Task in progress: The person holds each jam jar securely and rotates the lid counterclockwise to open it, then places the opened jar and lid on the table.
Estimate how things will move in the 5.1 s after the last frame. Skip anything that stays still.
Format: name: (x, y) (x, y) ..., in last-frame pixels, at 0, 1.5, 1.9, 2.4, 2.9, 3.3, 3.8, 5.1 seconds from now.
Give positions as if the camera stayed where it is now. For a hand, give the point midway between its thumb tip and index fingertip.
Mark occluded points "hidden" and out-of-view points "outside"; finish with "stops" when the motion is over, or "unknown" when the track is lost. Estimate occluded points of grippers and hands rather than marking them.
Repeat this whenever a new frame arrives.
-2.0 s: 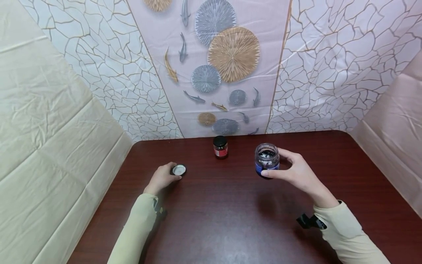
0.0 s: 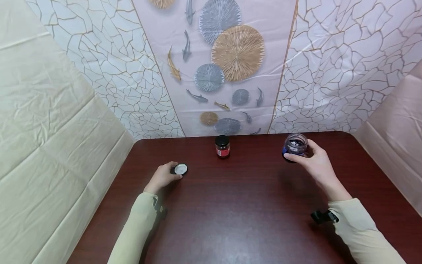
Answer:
open glass jam jar with blue label: (295, 148) (306, 153) (307, 156) (306, 158) (306, 158) (307, 160) (308, 161) (311, 164)
right hand: (293, 146) (306, 153) (306, 155) (305, 157) (305, 158) (306, 159) (307, 160) (310, 163)

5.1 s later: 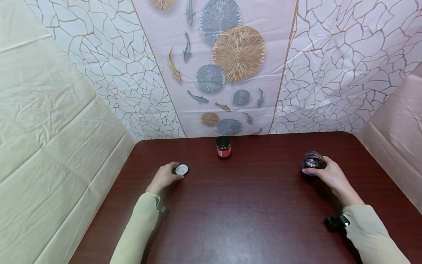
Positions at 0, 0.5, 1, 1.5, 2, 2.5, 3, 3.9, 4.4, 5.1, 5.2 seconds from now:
left hand: (185, 169) (185, 168) (186, 167) (183, 155) (191, 153) (194, 154) (194, 155) (195, 155) (196, 154) stops
right hand: (312, 163) (313, 165) (316, 158) (321, 139) (305, 131) (275, 129) (258, 129) (237, 137) (229, 142) (225, 146) (225, 145)

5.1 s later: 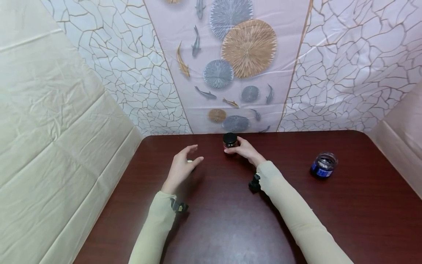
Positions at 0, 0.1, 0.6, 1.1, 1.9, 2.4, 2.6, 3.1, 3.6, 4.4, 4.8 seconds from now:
jam jar with red label and black lid: (230, 144) (230, 143) (230, 144) (231, 138) (232, 121) (232, 116) (233, 116) (238, 118) (246, 121) (253, 136) (252, 144)
left hand: (205, 151) (206, 151) (206, 152) (206, 152) (208, 153) (209, 154) (209, 154) (210, 154) (211, 155) (213, 154) (216, 152)
right hand: (232, 143) (232, 143) (231, 144) (231, 138) (232, 121) (232, 116) (233, 116) (238, 117) (243, 123) (251, 138) (251, 145)

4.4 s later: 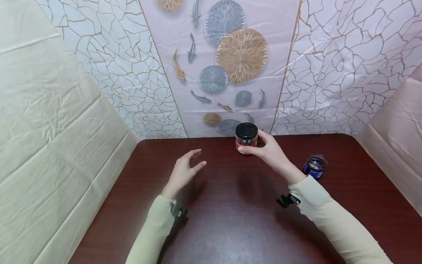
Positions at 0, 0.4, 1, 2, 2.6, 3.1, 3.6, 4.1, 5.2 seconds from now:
jam jar with red label and black lid: (246, 138) (246, 146) (244, 159) (238, 183) (236, 185) (233, 176) (233, 166) (233, 159) (239, 169)
left hand: (208, 156) (211, 154) (227, 156) (242, 175) (245, 178) (243, 170) (244, 158) (246, 149) (242, 157)
right hand: (245, 140) (244, 146) (243, 161) (237, 188) (238, 189) (234, 179) (234, 168) (236, 159) (239, 173)

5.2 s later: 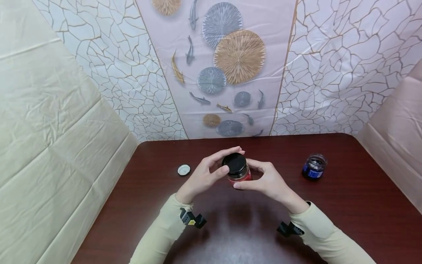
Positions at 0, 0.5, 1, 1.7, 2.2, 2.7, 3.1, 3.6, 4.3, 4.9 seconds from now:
jam jar with red label and black lid: (237, 169) (237, 171) (238, 173) (234, 180) (235, 180) (236, 180) (238, 180) (238, 181) (235, 186) (236, 186)
left hand: (240, 157) (237, 162) (236, 165) (243, 170) (247, 173) (241, 173) (238, 174) (234, 171) (242, 178) (244, 181)
right hand: (238, 173) (240, 174) (239, 178) (235, 185) (237, 185) (238, 184) (240, 184) (240, 185) (237, 192) (239, 191)

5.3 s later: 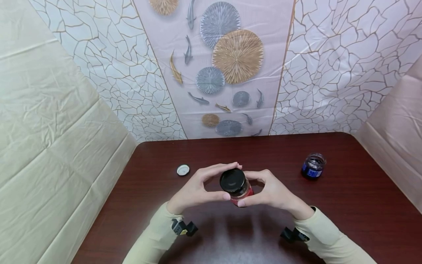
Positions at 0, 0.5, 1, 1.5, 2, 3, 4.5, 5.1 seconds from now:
jam jar with red label and black lid: (236, 186) (237, 186) (237, 189) (234, 191) (236, 190) (237, 190) (231, 194) (232, 194)
left hand: (238, 180) (235, 180) (240, 184) (246, 186) (243, 186) (234, 184) (246, 190) (237, 190)
right hand: (239, 191) (240, 189) (239, 194) (237, 196) (239, 195) (239, 193) (235, 199) (235, 198)

